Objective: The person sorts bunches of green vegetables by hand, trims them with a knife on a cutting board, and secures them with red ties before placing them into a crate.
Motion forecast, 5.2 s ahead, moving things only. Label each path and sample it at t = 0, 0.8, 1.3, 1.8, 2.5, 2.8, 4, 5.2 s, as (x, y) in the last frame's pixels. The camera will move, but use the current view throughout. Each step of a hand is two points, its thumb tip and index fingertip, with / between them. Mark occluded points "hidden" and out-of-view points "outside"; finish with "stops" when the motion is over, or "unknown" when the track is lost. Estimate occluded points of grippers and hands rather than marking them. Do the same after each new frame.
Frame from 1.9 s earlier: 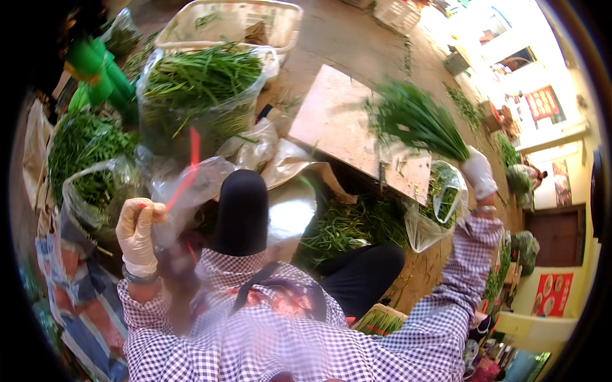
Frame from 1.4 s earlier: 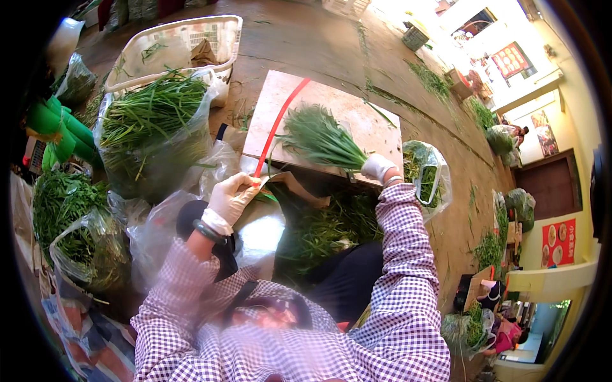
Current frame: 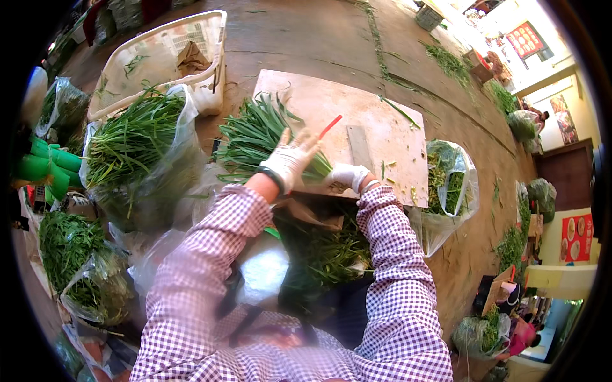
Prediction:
trimmed bunch of green vegetables: (273, 143) (279, 143) (278, 144) (269, 138) (265, 140) (264, 141) (262, 141) (237, 149)
left hand: (304, 181)/(322, 143) (299, 181)/(316, 136) (300, 180)/(316, 138) (288, 168)/(300, 132) (245, 158)/(250, 155) (241, 166)/(240, 162) (244, 155)/(246, 151) (122, 157)/(117, 116)
right hand: (323, 185)/(323, 184) (345, 164)/(347, 150) (348, 161)/(348, 161) (318, 174)/(324, 143) (308, 149)/(310, 139) (280, 156)/(282, 153) (291, 164)/(292, 163) (267, 156)/(264, 123)

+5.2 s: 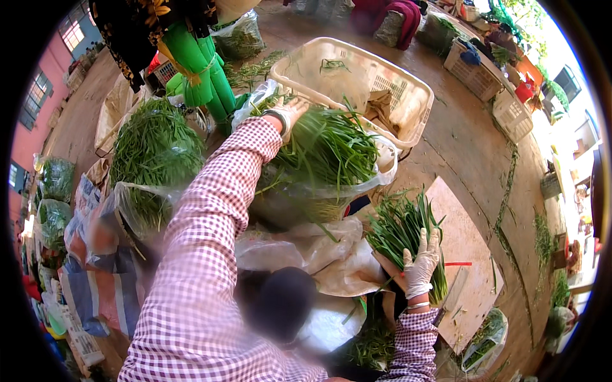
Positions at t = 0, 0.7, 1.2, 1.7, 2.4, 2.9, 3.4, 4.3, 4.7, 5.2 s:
untrimmed bunch of green vegetables: hidden hidden (314, 142) (307, 160) (307, 178) (326, 190) (419, 264) (446, 363) (487, 363) (504, 322)
left hand: (285, 141)/(306, 103) (276, 162)/(287, 136) (276, 139)/(283, 130) (271, 171)/(274, 149) (288, 212)/(284, 192) (320, 235)/(313, 211) (382, 329)/(375, 284) (406, 381)/(416, 375) (465, 377)/(472, 365) (484, 340)/(495, 323)
right hand: (408, 252)/(427, 229) (388, 253)/(399, 228) (382, 261)/(391, 239) (306, 231)/(306, 220) (283, 199)/(284, 194) (308, 216)/(309, 205) (399, 302)/(400, 272) (389, 363)/(400, 355) (449, 366)/(462, 359) (486, 329)/(500, 320)

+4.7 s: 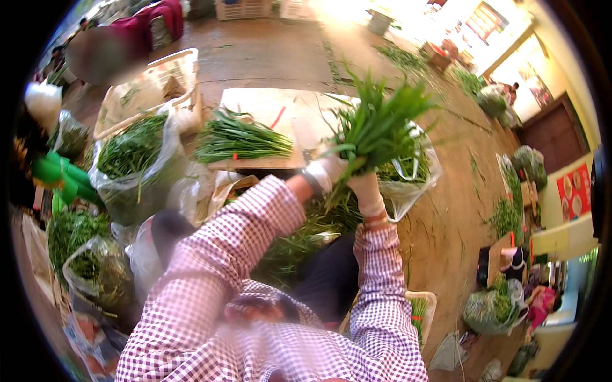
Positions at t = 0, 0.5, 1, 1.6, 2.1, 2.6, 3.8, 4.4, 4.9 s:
untrimmed bunch of green vegetables: (371, 134) (353, 103) (352, 102) (362, 118) (368, 140) (346, 170) (330, 202) (332, 201) (331, 194)
left hand: (360, 160)/(358, 149) (351, 129)/(350, 113) (354, 120)/(352, 102) (334, 133)/(327, 111) (296, 144)/(311, 151) (260, 179)/(286, 175) (245, 217)/(251, 231) (257, 229)/(281, 216) (267, 219)/(284, 210)
right hand: (341, 169)/(344, 155) (340, 121)/(348, 106) (349, 118)/(347, 108) (360, 106)/(361, 104) (403, 118)/(396, 113) (385, 151)/(373, 145) (393, 167)/(380, 163) (386, 172)/(367, 166) (379, 174)/(372, 171)

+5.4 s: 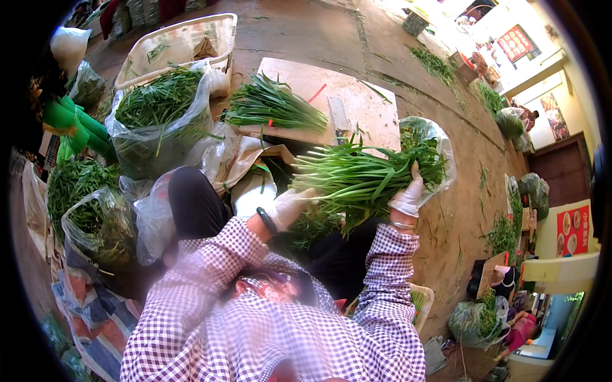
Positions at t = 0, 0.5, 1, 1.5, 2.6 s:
untrimmed bunch of green vegetables: (368, 176) (387, 182) (368, 180) (361, 183) (359, 186)
left hand: (314, 192)/(322, 193) (289, 204)/(287, 207) (317, 187)/(316, 182) (314, 186)/(317, 181) (312, 205)/(321, 200)
right hand: (418, 164)/(410, 156) (432, 171)/(425, 163) (416, 164)/(407, 155) (409, 163)/(398, 157) (405, 158)/(394, 151)

